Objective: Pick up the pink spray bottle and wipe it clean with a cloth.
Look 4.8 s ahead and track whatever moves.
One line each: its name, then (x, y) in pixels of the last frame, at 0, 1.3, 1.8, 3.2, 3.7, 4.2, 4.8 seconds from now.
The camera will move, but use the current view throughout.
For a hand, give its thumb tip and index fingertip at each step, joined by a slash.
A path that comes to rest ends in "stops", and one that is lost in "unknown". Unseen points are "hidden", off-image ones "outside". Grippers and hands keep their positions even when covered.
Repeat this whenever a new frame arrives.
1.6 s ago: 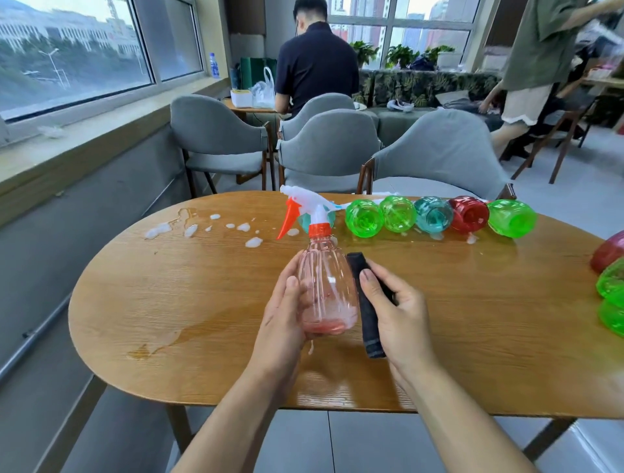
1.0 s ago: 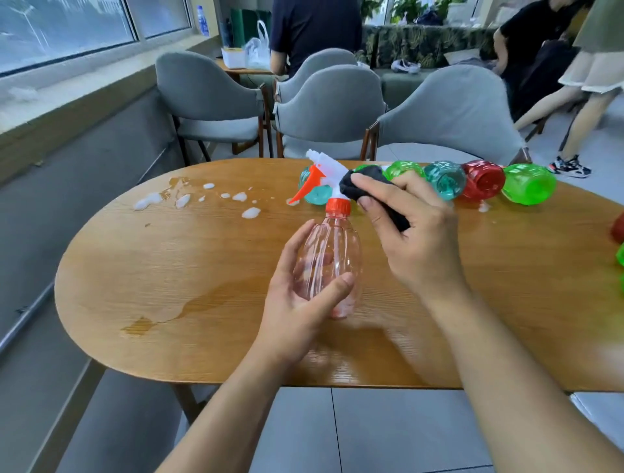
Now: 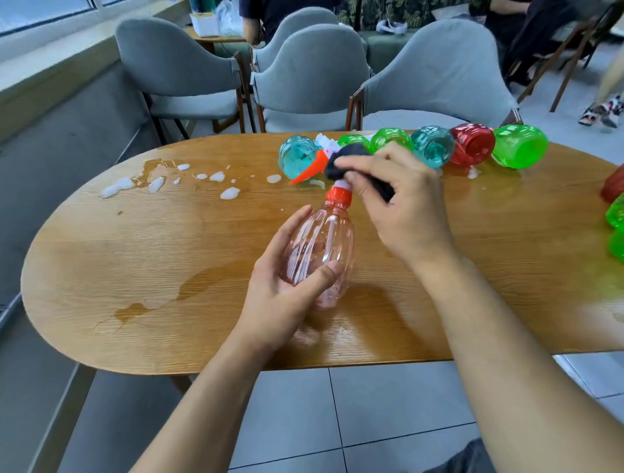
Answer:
pink spray bottle: (324, 240) (334, 246) (303, 233) (314, 233) (303, 231) (299, 226) (281, 221)
dark cloth: (357, 167) (399, 171) (372, 210) (395, 186) (325, 180) (337, 177) (341, 229)
left hand: (334, 268)/(310, 209) (342, 285)/(324, 217) (313, 259)/(294, 202) (321, 263)/(301, 204) (318, 258)/(293, 199) (316, 255)/(287, 192) (296, 208)/(267, 174)
right hand: (353, 168)/(344, 155) (395, 137)/(385, 124) (354, 200)/(341, 200) (379, 168)/(371, 164) (320, 189)/(308, 177) (333, 185)/(322, 171) (325, 223)/(305, 207)

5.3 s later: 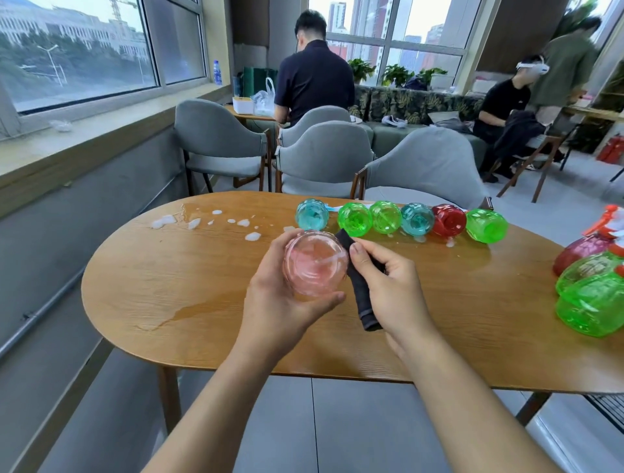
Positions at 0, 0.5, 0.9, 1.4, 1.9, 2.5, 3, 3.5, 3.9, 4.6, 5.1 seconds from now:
pink spray bottle: (315, 262) (296, 244) (293, 274) (298, 244) (302, 246) (351, 260) (495, 282) outside outside (589, 312) (581, 315)
dark cloth: (361, 283) (309, 268) (313, 256) (307, 265) (311, 264) (398, 291) (536, 346) outside outside outside (618, 349)
left hand: (345, 295)/(305, 233) (317, 279)/(287, 230) (331, 283)/(293, 233) (320, 282)/(289, 233) (324, 283)/(293, 233) (372, 281)/(347, 232) (518, 324)/(477, 261) outside outside/(612, 314) (601, 341)/(562, 286) (581, 308)/(531, 254)
right hand: (354, 244)/(344, 232) (308, 282)/(298, 268) (312, 270)/(302, 254) (307, 279)/(295, 266) (310, 277)/(300, 264) (390, 251)/(381, 243) (536, 301)/(522, 292) outside outside outside outside/(613, 302)

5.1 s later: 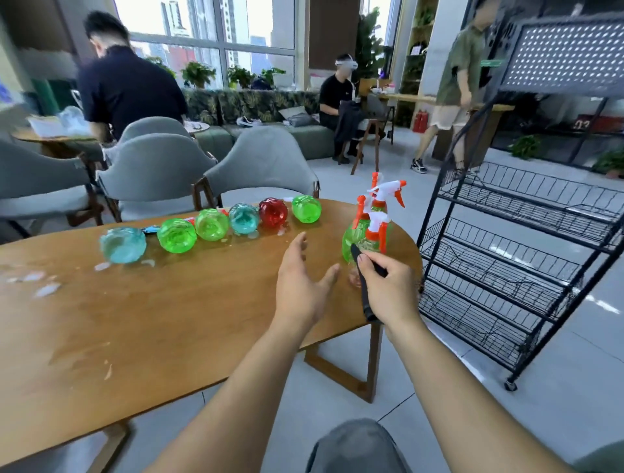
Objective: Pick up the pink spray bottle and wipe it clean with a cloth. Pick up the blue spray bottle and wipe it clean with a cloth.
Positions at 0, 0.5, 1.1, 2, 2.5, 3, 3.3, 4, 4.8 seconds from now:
blue spray bottle: (124, 245) (124, 245) (134, 244) (99, 246) (94, 292) (125, 302) (119, 300) (117, 299) (104, 310)
dark cloth: (365, 286) (191, 286) (168, 267) (122, 283) (133, 272) (123, 251) (149, 254) (133, 269) (89, 291)
left hand: (337, 264)/(302, 231) (152, 268)/(116, 242) (143, 250)/(120, 222) (47, 252)/(72, 254) (57, 305)/(58, 279) (90, 305)/(86, 278) (84, 304)/(87, 280) (85, 309)/(79, 272) (36, 296)/(59, 271)
right hand: (363, 254)/(357, 252) (178, 253)/(173, 248) (159, 243)/(158, 239) (119, 255)/(120, 246) (127, 249)/(113, 240) (128, 261)/(109, 255) (154, 262)/(139, 261) (131, 249)/(108, 247) (95, 282)/(79, 289)

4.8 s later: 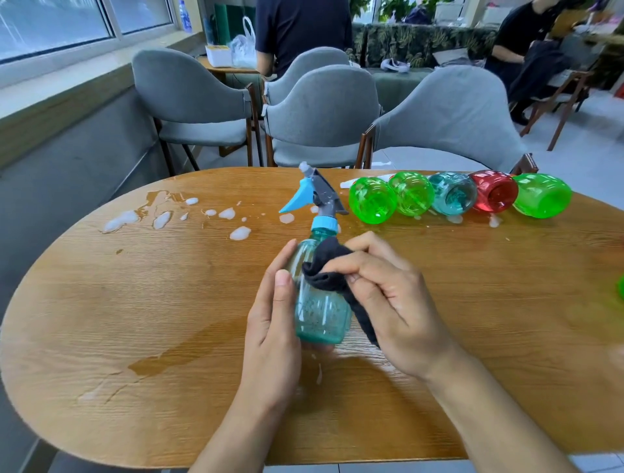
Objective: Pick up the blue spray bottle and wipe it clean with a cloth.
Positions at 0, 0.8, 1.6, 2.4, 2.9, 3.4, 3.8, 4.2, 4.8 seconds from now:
blue spray bottle: (318, 288) (309, 263) (311, 265) (313, 265) (326, 282) (271, 254) (331, 278) (305, 270) (340, 283)
dark cloth: (336, 275) (367, 273) (361, 275) (367, 265) (340, 245) (305, 311) (380, 236) (325, 272) (367, 230)
left hand: (283, 268)/(300, 237) (269, 258)/(290, 228) (278, 262)/(293, 225) (292, 265)/(296, 225) (307, 269)/(310, 224) (236, 242)/(250, 215) (302, 267)/(313, 229) (278, 260)/(292, 227) (316, 274)/(321, 235)
right hand: (348, 266)/(321, 267) (357, 277)/(365, 250) (366, 251)/(376, 226) (382, 236)/(359, 228) (357, 240)/(336, 216) (325, 286)/(300, 289) (407, 209)/(379, 223) (354, 262)/(322, 259) (386, 224)/(357, 220)

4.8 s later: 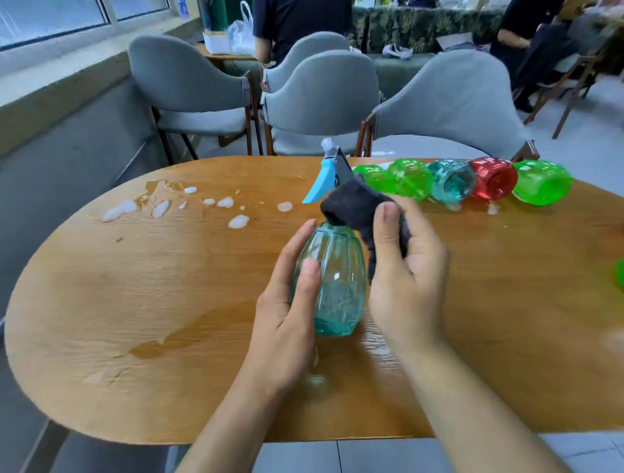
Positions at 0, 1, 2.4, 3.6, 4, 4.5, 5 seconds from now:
blue spray bottle: (334, 268) (299, 249) (309, 248) (318, 260) (278, 238) (287, 239) (305, 246)
dark cloth: (361, 215) (322, 279) (353, 265) (345, 221) (296, 287) (301, 273) (349, 279)
left hand: (311, 259)/(316, 220) (274, 245)/(282, 209) (268, 243)/(288, 222) (295, 257)/(303, 215) (250, 236)/(256, 201) (260, 239)/(272, 203) (264, 239)/(287, 205)
right hand: (380, 209)/(352, 205) (350, 255)/(329, 249) (359, 240)/(343, 223) (344, 222)/(325, 200) (306, 292)/(281, 278) (301, 283)/(282, 267) (357, 239)/(338, 227)

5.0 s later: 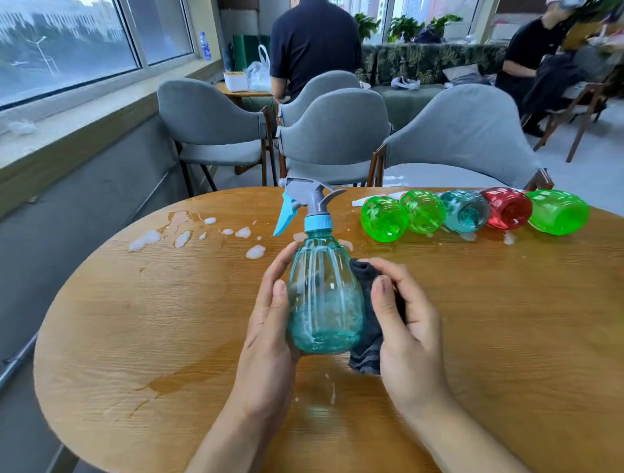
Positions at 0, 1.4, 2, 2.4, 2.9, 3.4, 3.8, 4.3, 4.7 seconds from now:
blue spray bottle: (324, 283) (310, 285) (329, 301) (302, 283) (318, 294) (296, 282) (315, 290) (326, 326) (341, 355)
dark cloth: (368, 317) (334, 296) (359, 274) (327, 320) (362, 310) (340, 350) (391, 328) (398, 338) (412, 315)
left hand: (285, 276)/(306, 243) (295, 279)/(297, 245) (312, 294)/(322, 255) (275, 275)/(284, 243) (301, 288)/(309, 248) (275, 271)/(277, 240) (278, 284)/(295, 258) (312, 314)/(308, 281) (318, 347)/(318, 300)
right hand: (375, 277)/(356, 265) (338, 311)/(324, 290) (355, 276)/(344, 257) (329, 330)/(312, 315) (353, 270)/(344, 273) (315, 336)/(316, 341) (396, 281)/(388, 283) (376, 296)/(372, 286) (392, 290)/(384, 281)

